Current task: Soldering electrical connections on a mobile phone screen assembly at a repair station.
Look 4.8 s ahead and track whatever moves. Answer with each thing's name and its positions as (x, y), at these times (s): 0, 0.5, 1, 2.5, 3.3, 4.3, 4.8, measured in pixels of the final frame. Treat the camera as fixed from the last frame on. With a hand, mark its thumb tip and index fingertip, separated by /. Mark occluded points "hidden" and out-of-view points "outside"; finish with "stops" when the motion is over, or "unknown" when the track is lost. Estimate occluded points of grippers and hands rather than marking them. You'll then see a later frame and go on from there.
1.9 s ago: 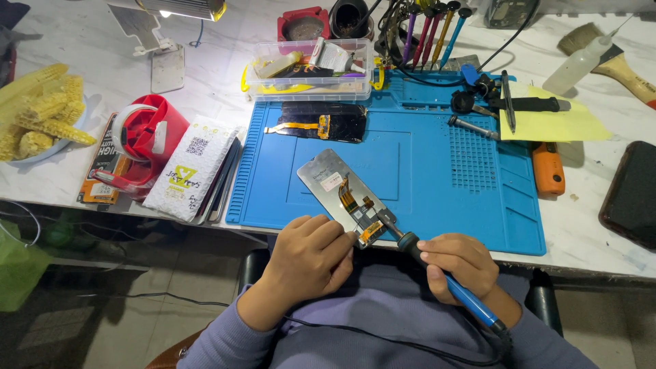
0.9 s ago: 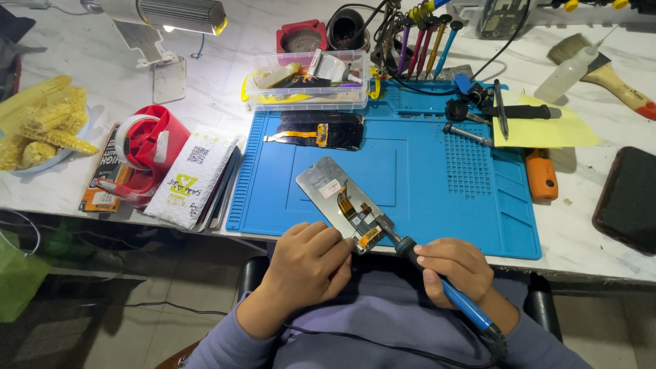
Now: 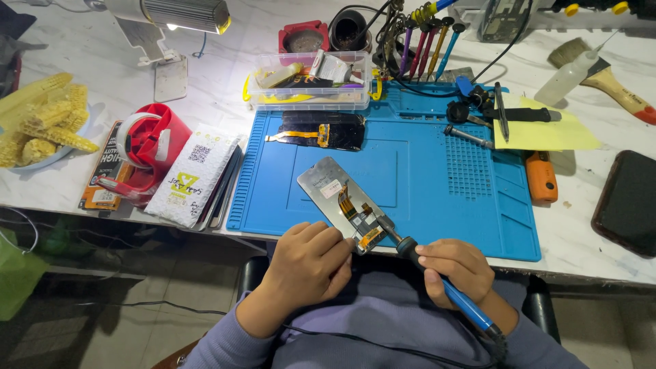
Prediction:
blue-handled soldering iron: (434, 274) (434, 275) (433, 274) (416, 257) (412, 259) (413, 274) (409, 262)
left hand: (347, 251)/(345, 253) (348, 251)/(347, 251) (349, 253)/(348, 250) (292, 186)/(283, 162) (350, 217)/(338, 216) (351, 227)/(338, 226) (350, 224)/(338, 226)
right hand: (430, 269)/(422, 263) (430, 271)/(423, 264) (429, 270)/(422, 264) (427, 275)/(419, 262) (423, 280)/(417, 270) (430, 293)/(423, 267) (416, 282)/(415, 273)

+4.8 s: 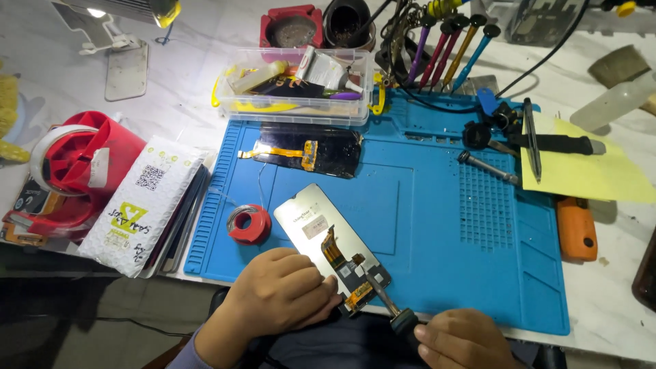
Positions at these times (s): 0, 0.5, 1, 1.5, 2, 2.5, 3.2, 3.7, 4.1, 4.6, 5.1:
left hand: (340, 292)/(324, 291) (341, 293)/(326, 288) (340, 294)/(327, 287) (345, 306)/(320, 291) (347, 317)/(315, 295) (346, 317)/(317, 293) (350, 319)/(322, 289) (348, 317)/(322, 289) (349, 317)/(323, 287) (348, 319)/(325, 288) (335, 267)/(334, 257)
right hand: (419, 358)/(419, 349) outside/(424, 352) outside/(422, 352) (433, 365)/(422, 348) (433, 368)/(423, 350) (431, 363)/(422, 347) (430, 363)/(421, 347) (432, 360)/(421, 343) (430, 365)/(420, 350) (431, 361)/(421, 346) (437, 364)/(427, 346)

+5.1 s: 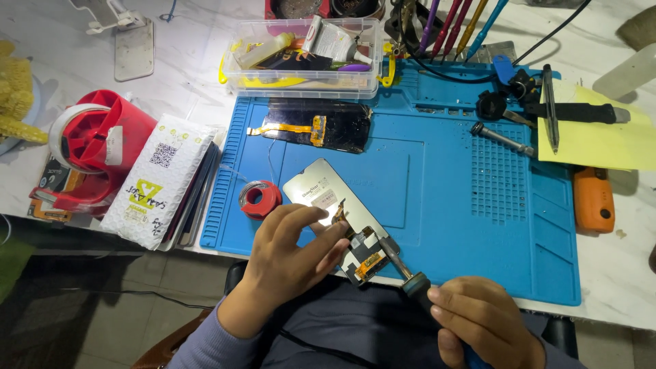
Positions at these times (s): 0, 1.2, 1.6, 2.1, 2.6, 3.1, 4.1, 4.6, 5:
blue-handled soldering iron: (430, 303) (439, 311) (446, 307) (464, 305) (457, 299) (451, 299) (448, 302) (449, 305) (450, 310)
silver-backed phone screen assembly: (340, 220) (353, 224) (359, 226) (384, 223) (381, 222) (381, 230) stops
left hand: (343, 238)/(342, 228) (320, 232)/(373, 182) (328, 234)/(370, 186) (372, 253)/(396, 179) (383, 268)/(365, 184) (381, 268)/(361, 193) (380, 273)/(359, 196) stops
right hand: (443, 330)/(434, 314) (446, 329)/(434, 312) (454, 326)/(447, 307) (474, 336)/(472, 315) (470, 327)/(468, 306) (458, 328)/(459, 307) (458, 328)/(457, 307) (460, 333)/(456, 314) (463, 336)/(458, 322)

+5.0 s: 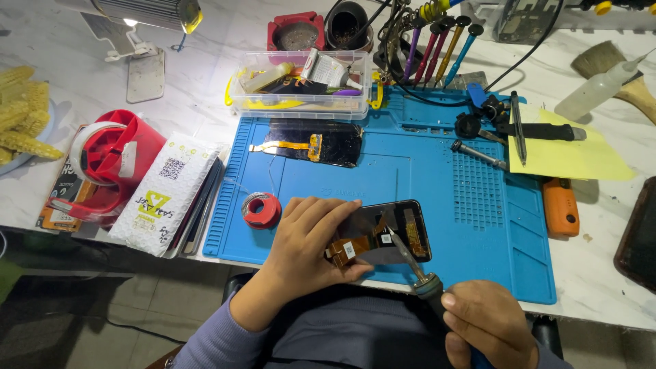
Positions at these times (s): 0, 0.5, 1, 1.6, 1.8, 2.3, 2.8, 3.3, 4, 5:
blue-handled soldering iron: (440, 304) (441, 305) (455, 296) (472, 265) (471, 262) (448, 296) (427, 302) (421, 304) stops
silver-backed phone screen assembly: (374, 234) (375, 236) (373, 242) (364, 231) (365, 228) (350, 221) (343, 223) (340, 225) stops
left hand: (375, 270)/(356, 203) (375, 272)/(360, 207) (375, 273)/(367, 210) (349, 239)/(355, 220) (364, 251)/(341, 237) (346, 228)/(348, 229) (334, 231)/(351, 225) (328, 232)/(338, 232) (340, 227)/(334, 235) (338, 227)/(331, 236)
right hand: (452, 329)/(447, 314) (454, 333)/(448, 317) (463, 326)/(465, 308) (449, 272)/(475, 271) (449, 272)/(475, 268) (435, 313)/(443, 296) (426, 319)/(423, 301) (422, 317)/(417, 302) (420, 309)/(414, 299) (421, 307)/(415, 298)

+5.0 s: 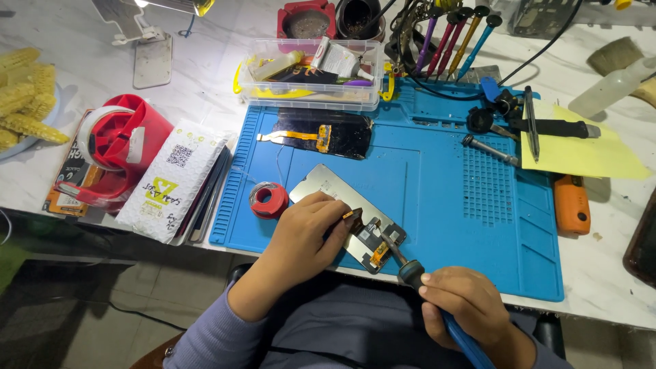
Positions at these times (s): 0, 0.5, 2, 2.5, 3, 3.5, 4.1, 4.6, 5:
left hand: (347, 218)/(340, 227) (349, 218)/(343, 227) (383, 220)/(374, 220) (371, 215)/(365, 218) (366, 215)/(363, 218) (365, 215)/(361, 217) stops

